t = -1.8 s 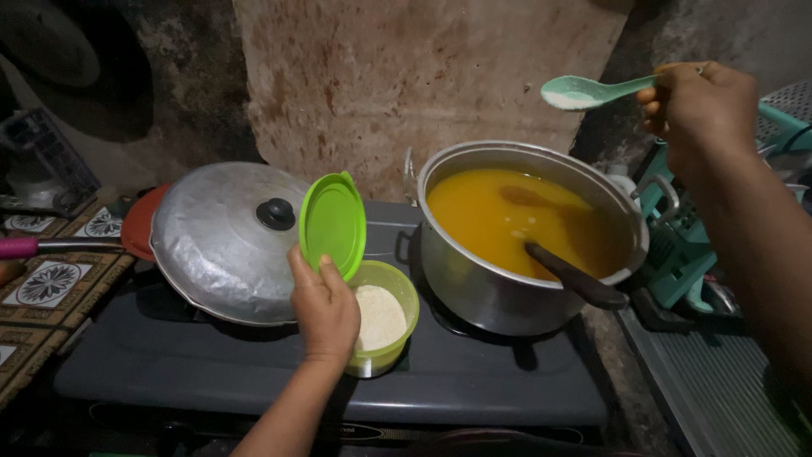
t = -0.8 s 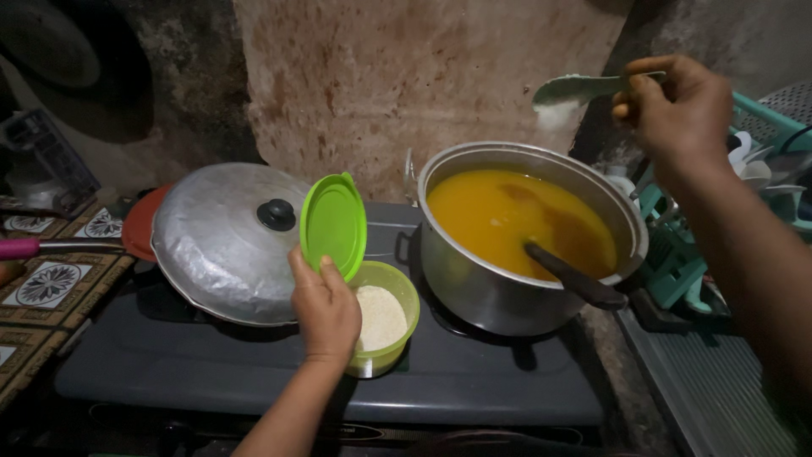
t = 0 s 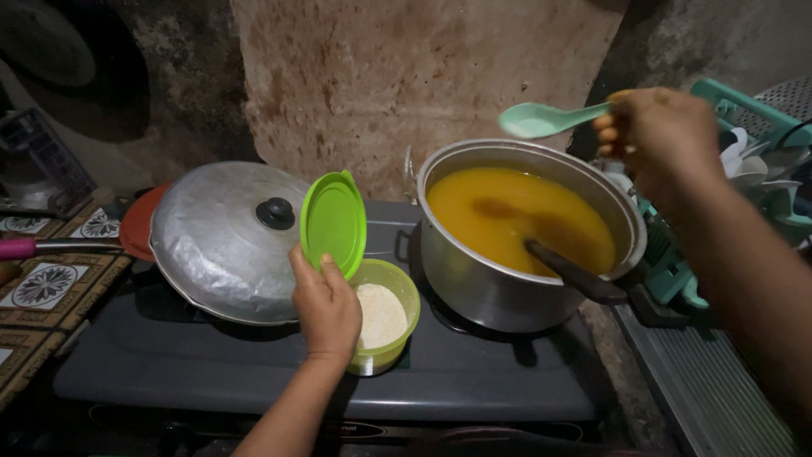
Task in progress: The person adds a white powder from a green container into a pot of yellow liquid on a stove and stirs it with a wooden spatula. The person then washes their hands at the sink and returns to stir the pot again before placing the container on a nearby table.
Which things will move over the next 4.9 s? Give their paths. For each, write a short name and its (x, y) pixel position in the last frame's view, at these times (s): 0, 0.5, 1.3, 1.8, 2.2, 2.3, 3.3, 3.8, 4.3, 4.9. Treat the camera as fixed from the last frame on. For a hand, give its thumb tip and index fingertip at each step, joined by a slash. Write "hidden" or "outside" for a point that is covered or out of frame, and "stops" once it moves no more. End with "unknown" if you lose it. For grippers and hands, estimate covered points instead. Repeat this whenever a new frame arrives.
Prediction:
mint green plastic spoon: (558, 119) (385, 270) (393, 321) (393, 321) hidden hidden hidden hidden hidden hidden
bright green container lid: (334, 225) (333, 223) (347, 223) (377, 283) (376, 294) (376, 298) (367, 300) stops
dark wooden spatula: (571, 273) (571, 273) (571, 273) (571, 273) (574, 263) (573, 253) (559, 220) (541, 225) (572, 224) (626, 218)
left hand: (327, 258)/(316, 237) (326, 256)/(314, 236) (332, 257)/(326, 233) (353, 317)/(378, 281) (379, 341)/(378, 296) (382, 341)/(376, 303) (433, 275)/(402, 242) (433, 275)/(402, 245) stops
right hand: (629, 98)/(609, 104) (413, 261)/(403, 248) (398, 307)/(394, 278) (541, 266)/(549, 234) (590, 316)/(580, 274) (592, 292)/(584, 261) (557, 218)/(563, 208) (548, 221)/(545, 213) (590, 225)/(586, 212) (638, 217)/(632, 208)

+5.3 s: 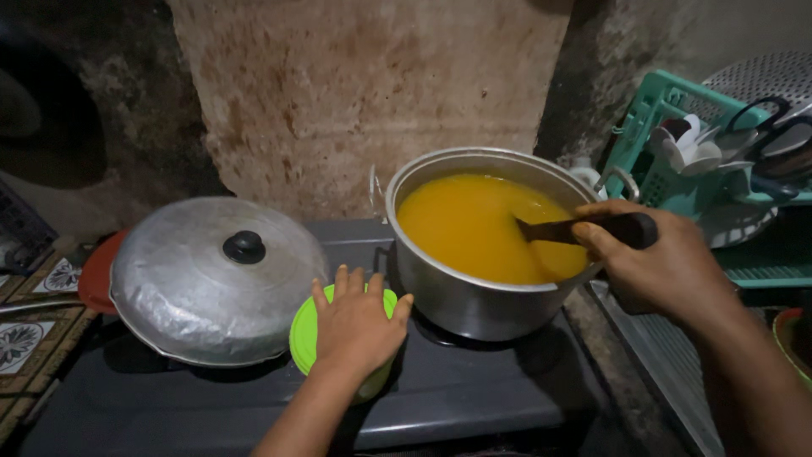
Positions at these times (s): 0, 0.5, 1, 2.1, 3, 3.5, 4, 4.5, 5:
dark wooden spatula: (577, 231) (535, 245) (525, 250) (617, 232) (575, 247) (534, 253) (541, 244) (586, 231) (603, 225)
right hand: (581, 232)/(582, 219) (538, 241)/(541, 232) (534, 239)/(532, 238) (636, 225)/(630, 218) (586, 246)/(585, 236) (541, 244)/(539, 239) (557, 237)/(555, 231) (609, 231)/(602, 223) (616, 223)/(615, 214)

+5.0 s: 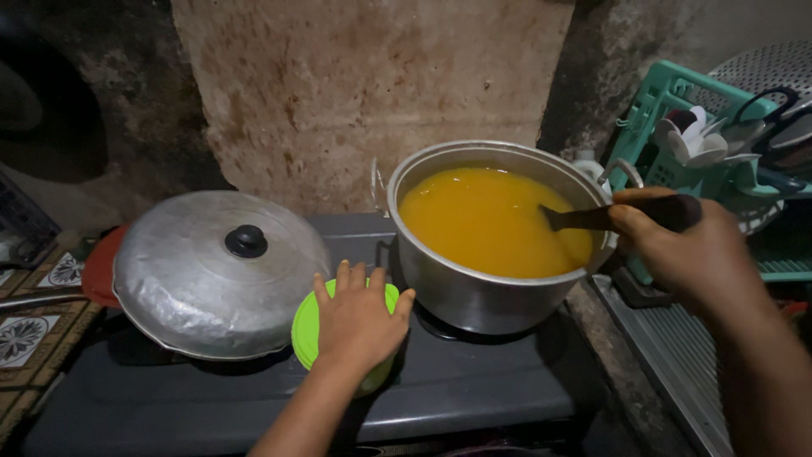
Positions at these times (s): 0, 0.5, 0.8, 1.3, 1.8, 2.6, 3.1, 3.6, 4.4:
dark wooden spatula: (609, 217) (558, 207) (525, 210) (507, 233) (533, 233) (613, 224) (623, 226) (591, 234) (532, 240)
right hand: (623, 215)/(621, 206) (560, 208)/(556, 194) (527, 215)/(523, 195) (511, 228)/(508, 219) (552, 232)/(548, 221) (636, 223)/(632, 211) (642, 229)/(636, 214) (602, 233)/(601, 225) (546, 228)/(547, 230)

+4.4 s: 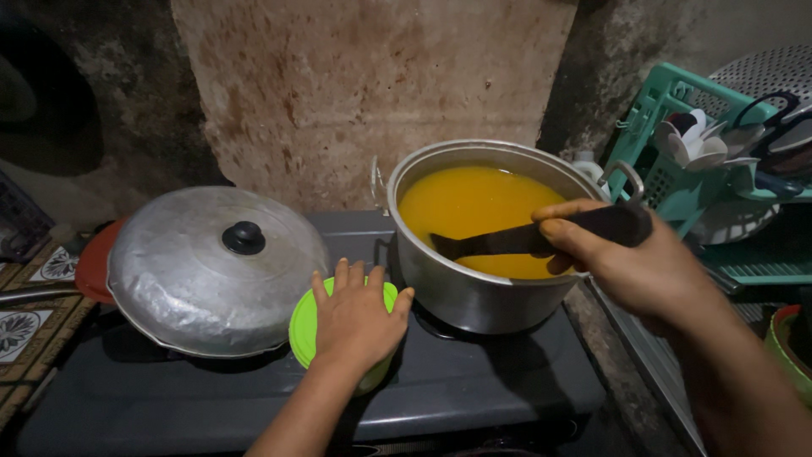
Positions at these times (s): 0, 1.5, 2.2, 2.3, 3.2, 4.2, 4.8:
dark wooden spatula: (533, 237) (639, 223) (618, 232) (604, 233) (563, 225) (593, 205) (519, 208)
right hand: (548, 225)/(548, 227) (654, 221)/(650, 216) (633, 217)/(623, 219) (625, 220)/(615, 216) (586, 221)/(580, 212) (604, 203)/(602, 193) (526, 213)/(521, 195)

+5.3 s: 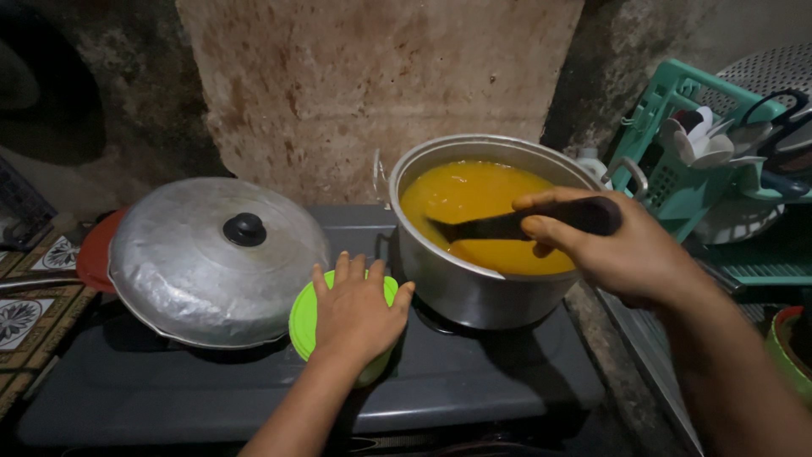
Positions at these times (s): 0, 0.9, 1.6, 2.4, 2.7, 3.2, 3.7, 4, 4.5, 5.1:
dark wooden spatula: (518, 225) (567, 217) (631, 217) (558, 238) (529, 238) (560, 232) (625, 222) (646, 216) (655, 215) (637, 225)
right hand: (524, 223)/(519, 210) (587, 219)/(581, 207) (650, 215)/(642, 204) (565, 237)/(562, 226) (539, 236)/(540, 229) (587, 234)/(582, 226) (651, 218)/(644, 212) (670, 217)/(664, 211) (673, 209)/(669, 206) (647, 197)/(635, 205)

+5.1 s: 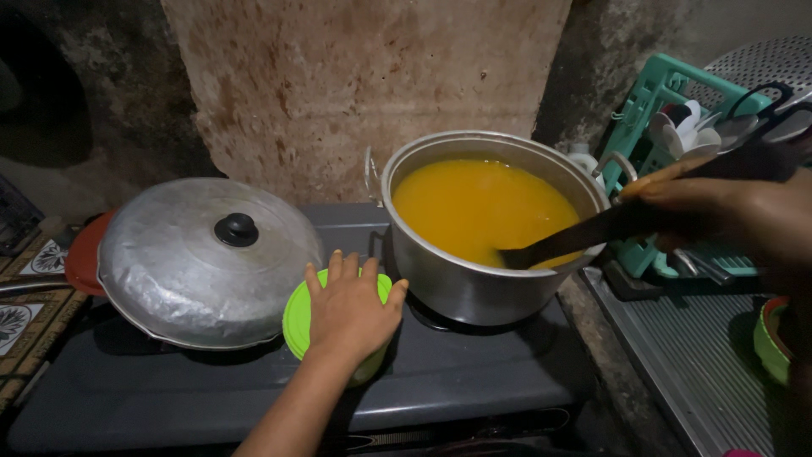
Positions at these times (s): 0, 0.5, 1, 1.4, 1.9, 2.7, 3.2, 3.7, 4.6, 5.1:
dark wooden spatula: (628, 220) (535, 228) (562, 211) (600, 203) (565, 192) (516, 216) (547, 227) (576, 211) (630, 221) (569, 232)
right hand: (638, 191)/(626, 200) (554, 218)/(549, 214) (581, 208)/(577, 200) (614, 202)/(612, 194) (571, 190)/(569, 179) (529, 213)/(525, 203) (572, 219)/(569, 214) (604, 212)/(601, 206) (652, 218)/(642, 209) (579, 222)/(575, 216)

